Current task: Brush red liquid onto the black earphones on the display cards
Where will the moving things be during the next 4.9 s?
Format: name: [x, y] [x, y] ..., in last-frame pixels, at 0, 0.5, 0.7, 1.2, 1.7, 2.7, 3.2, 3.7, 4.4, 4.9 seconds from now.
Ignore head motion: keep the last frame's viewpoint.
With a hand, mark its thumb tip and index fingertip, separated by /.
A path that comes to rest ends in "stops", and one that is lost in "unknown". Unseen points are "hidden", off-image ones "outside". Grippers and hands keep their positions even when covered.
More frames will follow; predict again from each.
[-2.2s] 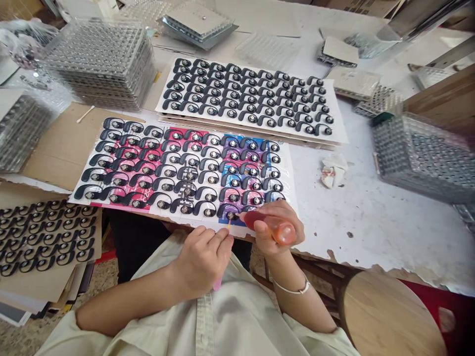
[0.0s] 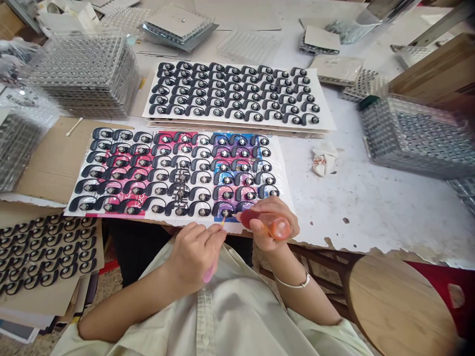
squeeze bottle of red liquid: [264, 222] [264, 223] [263, 222] [262, 223] [258, 224] [255, 226] [356, 198] [314, 205] [288, 219] [288, 221]
thin pink brush: [215, 252] [211, 250] [208, 245] [201, 234] [198, 221] [198, 217] [204, 236] [238, 250] [246, 254] [247, 254]
left hand: [218, 236]/[227, 233] [218, 234]/[226, 234] [217, 232]/[224, 232] [215, 226]/[221, 226] [212, 221]/[216, 221] [211, 219]/[215, 218] [221, 232]/[227, 231] [241, 235]/[251, 233] [253, 239]/[255, 236] [252, 239]/[253, 235]
right hand: [251, 219]/[255, 211] [249, 218]/[255, 211] [250, 219]/[256, 212] [249, 219]/[253, 212] [246, 221]/[249, 212] [240, 222]/[246, 213] [387, 191]/[347, 184] [316, 205]/[308, 189] [277, 217]/[281, 208] [275, 217]/[281, 208]

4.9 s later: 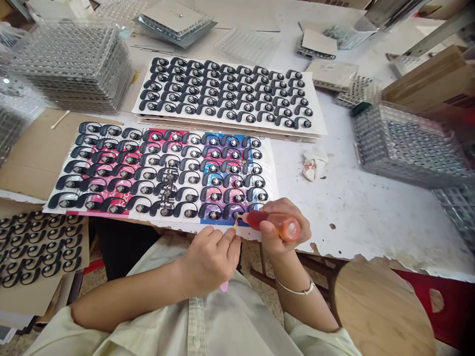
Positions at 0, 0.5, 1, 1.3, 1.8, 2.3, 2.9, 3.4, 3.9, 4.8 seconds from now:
squeeze bottle of red liquid: [272, 224] [272, 226] [276, 227] [279, 227] [274, 226] [276, 227] [278, 228] stops
thin pink brush: [230, 257] [230, 257] [230, 257] [230, 257] [230, 257] [229, 257] [228, 256] [228, 257] [225, 256] [218, 245]
left hand: [236, 241]/[238, 238] [235, 240]/[238, 238] [236, 240]/[239, 237] [234, 240]/[238, 237] [234, 241]/[238, 238] [234, 240]/[239, 238] [231, 240]/[237, 237] [231, 240]/[238, 237] [233, 238]/[238, 236] [228, 234]/[238, 234]
right hand: [259, 221]/[266, 211] [257, 222]/[267, 211] [263, 225]/[273, 213] [267, 223]/[275, 213] [261, 223]/[271, 212] [261, 223]/[273, 213] [263, 224]/[276, 214] [264, 224]/[274, 216] stops

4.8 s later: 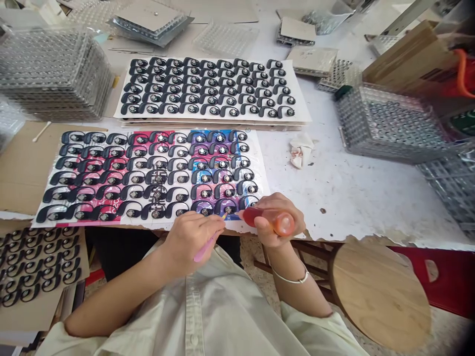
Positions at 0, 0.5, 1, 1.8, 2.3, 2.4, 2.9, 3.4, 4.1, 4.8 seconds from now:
squeeze bottle of red liquid: [266, 220] [266, 218] [262, 221] [268, 223] [263, 222] [262, 222] [275, 217] [299, 178] [299, 171] [248, 165]
thin pink brush: [209, 241] [200, 236] [178, 233] [174, 234] [173, 233] [173, 233] [169, 231] [113, 215] [87, 224] [197, 228]
pink and blue display card of black earphones: [154, 174] [154, 174] [154, 174] [154, 174] [154, 174] [154, 174] [154, 174] [156, 177] [133, 172] [133, 172]
left hand: [219, 229]/[228, 228] [215, 229]/[222, 225] [195, 221]/[198, 217] [192, 222]/[195, 218] [190, 222]/[194, 218] [190, 221]/[194, 217] [185, 220]/[189, 215] [129, 203]/[126, 196] [111, 203]/[109, 198] [203, 212]/[208, 210]
right hand: [252, 216]/[260, 209] [253, 216]/[257, 208] [249, 219]/[254, 209] [255, 224]/[259, 211] [250, 224]/[257, 210] [248, 223]/[256, 210] [276, 216]/[273, 207] [302, 162]/[293, 172] [319, 145]/[292, 165] [242, 159]/[241, 156]

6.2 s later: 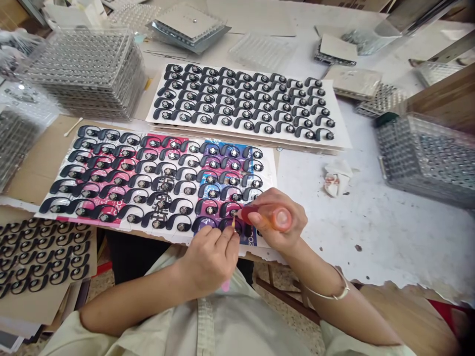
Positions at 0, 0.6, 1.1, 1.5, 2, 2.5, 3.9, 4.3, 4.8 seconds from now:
squeeze bottle of red liquid: [266, 216] [268, 215] [293, 215] [285, 234] [275, 234] [272, 235] [278, 241] stops
thin pink brush: [229, 254] [230, 253] [229, 254] [227, 251] [226, 255] [226, 255] [201, 245] [203, 247] [213, 246]
left hand: [232, 239]/[237, 236] [231, 241]/[238, 235] [230, 239]/[236, 235] [229, 238]/[237, 235] [230, 236]/[236, 234] [230, 239]/[236, 235] [213, 230]/[220, 227] [216, 233]/[223, 230] [223, 233]/[232, 232]
right hand: [248, 213]/[254, 206] [248, 212]/[257, 206] [274, 212]/[279, 206] [267, 231]/[282, 218] [258, 228]/[268, 218] [253, 229]/[264, 219] [259, 232]/[270, 224] stops

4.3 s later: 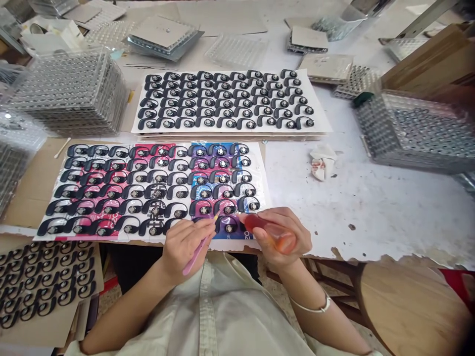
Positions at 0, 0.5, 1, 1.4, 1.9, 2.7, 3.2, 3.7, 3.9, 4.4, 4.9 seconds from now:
squeeze bottle of red liquid: [269, 231] [268, 231] [267, 232] [266, 232] [268, 227] [262, 230] [262, 230] [311, 204] [306, 201] [299, 212] [305, 223]
thin pink brush: [199, 247] [209, 245] [207, 242] [204, 238] [200, 231] [200, 227] [200, 228] [202, 230] [196, 230] [178, 222] [177, 229]
left hand: [211, 233]/[216, 228] [218, 231]/[226, 229] [217, 230]/[224, 228] [217, 228]/[223, 225] [216, 224]/[221, 222] [215, 222]/[220, 218] [215, 222]/[220, 218] [216, 225]/[221, 223] [212, 222]/[216, 218] [192, 215]/[193, 211] [190, 221]/[192, 218]
right hand: [252, 225]/[260, 217] [250, 225]/[258, 217] [251, 225]/[258, 218] [250, 226]/[257, 219] [254, 222]/[257, 217] [247, 225]/[252, 216] [248, 226]/[252, 217] [317, 194]/[303, 202] [309, 187]/[300, 196] [300, 201]/[287, 207] [305, 214]/[291, 218]

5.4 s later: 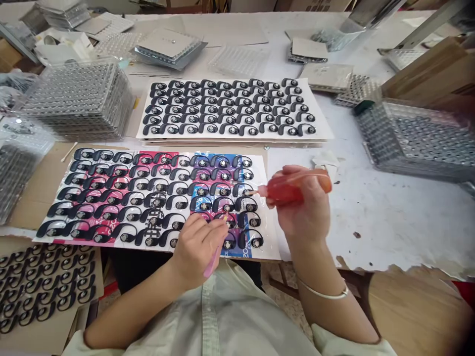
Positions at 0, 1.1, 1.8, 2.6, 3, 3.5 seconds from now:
squeeze bottle of red liquid: [297, 186] [255, 214] [253, 215] [258, 214] [264, 216] [260, 216]
right hand: [311, 178]/[287, 171] [242, 209]/[249, 204] [240, 210]/[247, 205] [244, 208]/[252, 203] [252, 210]/[259, 205] [246, 210]/[255, 203]

